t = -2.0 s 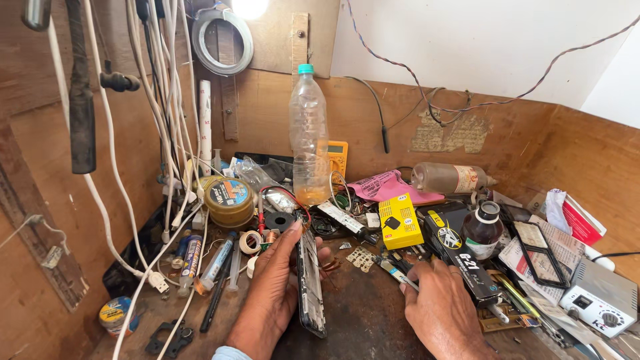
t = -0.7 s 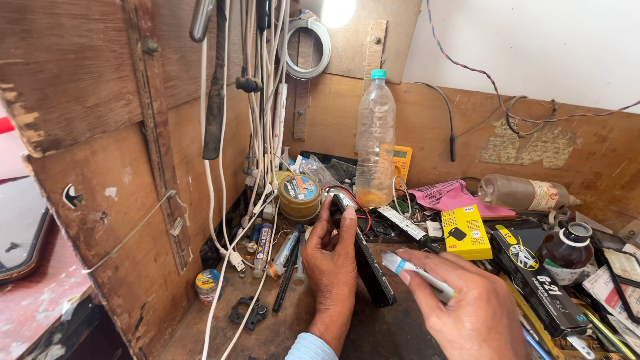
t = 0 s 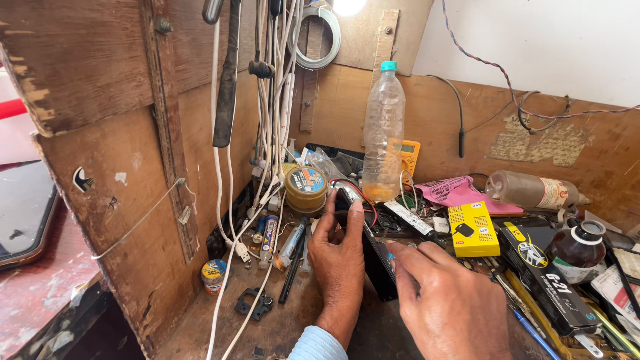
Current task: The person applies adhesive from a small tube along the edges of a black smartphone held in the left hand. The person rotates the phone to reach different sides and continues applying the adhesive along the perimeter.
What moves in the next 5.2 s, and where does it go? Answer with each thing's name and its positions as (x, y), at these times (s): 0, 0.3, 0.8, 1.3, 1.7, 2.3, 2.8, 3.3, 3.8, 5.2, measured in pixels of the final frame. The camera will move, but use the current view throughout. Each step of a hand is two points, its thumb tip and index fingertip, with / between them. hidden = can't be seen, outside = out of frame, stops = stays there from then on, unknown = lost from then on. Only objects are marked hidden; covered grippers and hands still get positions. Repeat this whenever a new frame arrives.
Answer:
black smartphone: (369, 248) (373, 248) (380, 246) (382, 248) (382, 249) (380, 246) (382, 244) stops
thin metal pry blade with blue, white and yellow label: (410, 274) (413, 260) (425, 260) (431, 264) (432, 276) (429, 276) (436, 283) (438, 277) (439, 276) (443, 290)
left hand: (359, 208)/(337, 195) (359, 207)/(338, 191) (383, 219)/(357, 192) (385, 224)/(357, 198) (383, 224)/(354, 199) (384, 223)/(363, 200) (388, 225)/(362, 198) (409, 247)/(377, 206) (405, 247)/(359, 208) (408, 245)/(349, 209)
right hand: (396, 266)/(392, 242) (397, 258)/(400, 242) (407, 256)/(411, 239) (417, 262)/(420, 245) (412, 269)/(415, 247) (422, 271)/(418, 255) (421, 283)/(421, 263) (422, 276)/(422, 261) (418, 274)/(421, 257) (432, 282)/(432, 265)

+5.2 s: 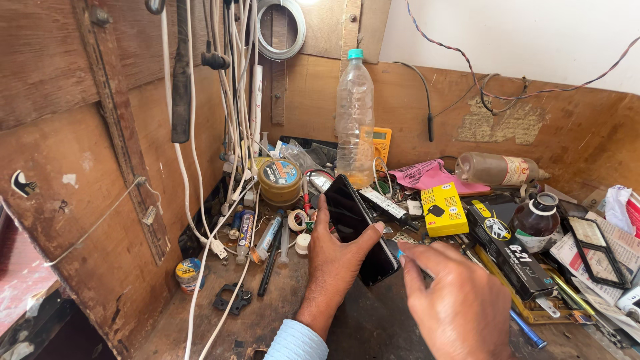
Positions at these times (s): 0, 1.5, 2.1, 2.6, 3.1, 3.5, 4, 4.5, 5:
black smartphone: (360, 230) (350, 222) (349, 222) (349, 221) (361, 222) (363, 223) (363, 224) (366, 224) (372, 225)
thin metal pry blade with blue, white and yellow label: (414, 266) (425, 276) (421, 277) (412, 283) (413, 265) (412, 264) (409, 268) (415, 244) (404, 227)
left hand: (381, 226)/(322, 195) (372, 217)/(307, 195) (370, 217)/(305, 194) (370, 216)/(304, 193) (385, 225)/(325, 188) (391, 233)/(324, 194) (387, 234)/(326, 189) (388, 236)/(330, 189) (397, 241)/(338, 180)
right hand: (403, 259)/(403, 243) (412, 268)/(411, 248) (407, 268)/(411, 251) (398, 272)/(401, 254) (398, 263)/(400, 246) (402, 265)/(400, 251) (403, 265)/(398, 253) (412, 243)/(411, 230) (399, 222)/(400, 210)

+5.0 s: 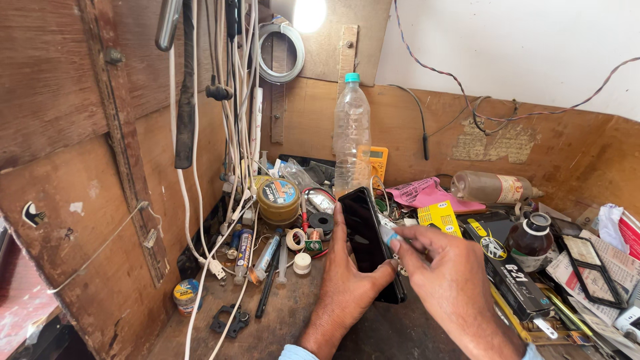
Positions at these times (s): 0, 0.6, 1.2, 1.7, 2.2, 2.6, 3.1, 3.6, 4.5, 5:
black smartphone: (370, 245) (381, 255) (354, 294) (350, 292) (351, 291) (351, 292) (350, 288) (351, 288) (359, 279) (365, 270)
thin metal pry blade with blue, white and yellow label: (402, 247) (438, 266) (430, 302) (410, 321) (390, 319) (388, 323) (383, 325) (384, 327) (381, 310) (396, 306)
left hand: (395, 261)/(336, 200) (372, 303)/(364, 217) (347, 325)/(345, 231) (346, 319)/(335, 231) (348, 319)/(335, 230) (349, 321)/(336, 231) (349, 315)/(333, 232) (350, 315)/(334, 231) (353, 304)/(343, 224) (365, 294)/(357, 221)
right hand: (396, 242)/(397, 230) (430, 248)/(427, 245) (424, 286)/(421, 285) (404, 304)/(401, 304) (380, 306)/(380, 308) (379, 309)/(376, 313) (376, 313)/(374, 316) (377, 313)/(376, 317) (383, 308)/(380, 310) (389, 296)/(387, 299)

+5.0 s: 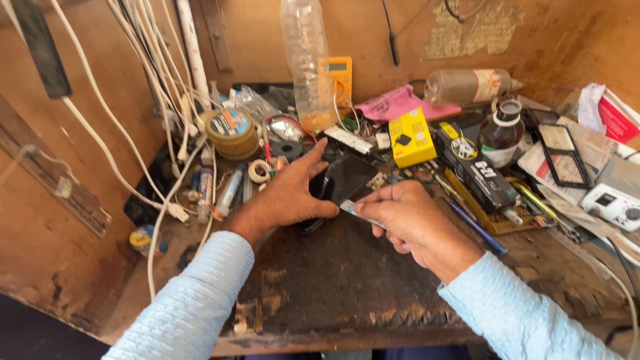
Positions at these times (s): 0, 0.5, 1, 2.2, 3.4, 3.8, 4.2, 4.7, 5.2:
black smartphone: (335, 188) (334, 191) (328, 200) (316, 194) (311, 203) (310, 203) (311, 203) stops
thin metal pry blade with blue, white and yellow label: (368, 217) (380, 207) (394, 208) (382, 206) (383, 213) (386, 213) (384, 213) (385, 213) (387, 208)
left hand: (336, 211)/(323, 139) (328, 217)/(319, 142) (323, 229)/(322, 157) (357, 215)/(340, 149) (352, 224)/(340, 154) (351, 226)/(343, 159) (352, 227)/(345, 160) (354, 229)/(345, 161) (299, 204)/(283, 188)
right hand: (360, 208)/(359, 212) (370, 195)/(372, 204) (386, 195)/(386, 202) (374, 205)/(376, 208) (367, 217)/(370, 210) (366, 217)/(370, 205) (365, 218)/(371, 206) (367, 219)/(371, 206) (372, 212)/(372, 205)

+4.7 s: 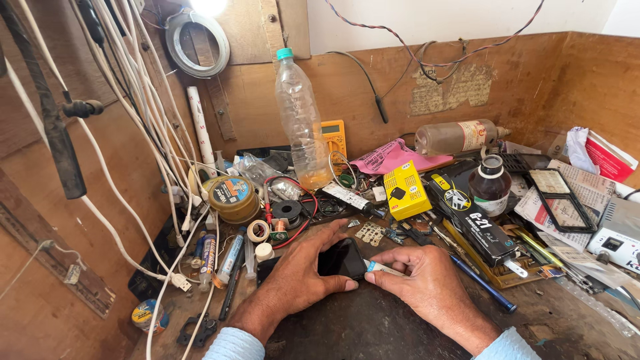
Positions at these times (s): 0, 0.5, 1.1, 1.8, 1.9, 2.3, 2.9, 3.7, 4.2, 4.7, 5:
black smartphone: (312, 265) (318, 265) (317, 262) (319, 231) (324, 226) (325, 222) (325, 223) (327, 225) (327, 226) (334, 223) (336, 220)
thin metal pry blade with blue, white and yellow label: (388, 270) (389, 264) (390, 262) (390, 251) (391, 249) (391, 248) (391, 253) (385, 252) (383, 254) (385, 256) (386, 259)
left hand: (355, 290)/(343, 220) (300, 267)/(284, 250) (295, 278)/(305, 276) (335, 257)/(307, 243) (337, 253)/(311, 241) (349, 236)/(320, 210) (347, 247)/(334, 219) (354, 251)/(331, 216) (356, 253)/(332, 216) (350, 251)/(329, 216) (349, 249)/(329, 218)
right hand: (370, 277)/(374, 263) (374, 269)/(374, 262) (377, 266)/(380, 259) (384, 257)/(382, 253) (386, 256)/(384, 251) (385, 250)/(385, 249) (381, 255)/(385, 253) (378, 255)/(380, 260) (377, 258)/(378, 259) (378, 262)/(379, 259) (380, 266)/(378, 260)

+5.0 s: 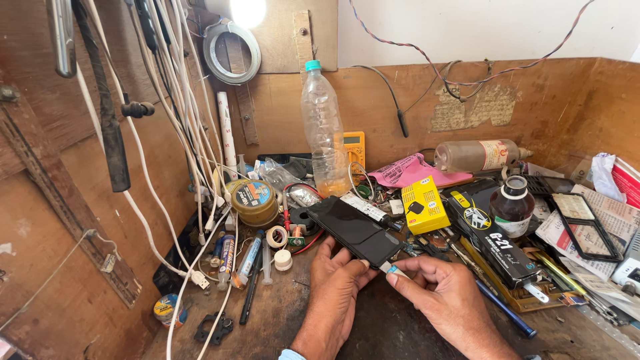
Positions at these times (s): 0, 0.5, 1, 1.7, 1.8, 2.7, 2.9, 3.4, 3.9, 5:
black smartphone: (353, 231) (348, 229) (342, 229) stops
thin metal pry blade with blue, white and yellow label: (401, 274) (401, 281) (401, 292) (402, 291) (403, 291) (403, 292) (412, 292) (406, 293) (403, 292) (398, 286)
left hand: (365, 261)/(346, 229) (359, 260)/(345, 235) (360, 259)/(340, 236) (360, 259)/(338, 235) (360, 259)/(339, 235) (357, 257)/(342, 242) (355, 254)/(341, 240) stops
right hand: (395, 280)/(393, 274) (389, 268)/(391, 285) (382, 267)/(383, 283) (387, 263)/(388, 276) (386, 265)/(387, 278) (391, 269)/(393, 284) (397, 265)/(399, 279) (395, 258)/(391, 270) (388, 259)/(387, 272) (391, 251)/(387, 262)

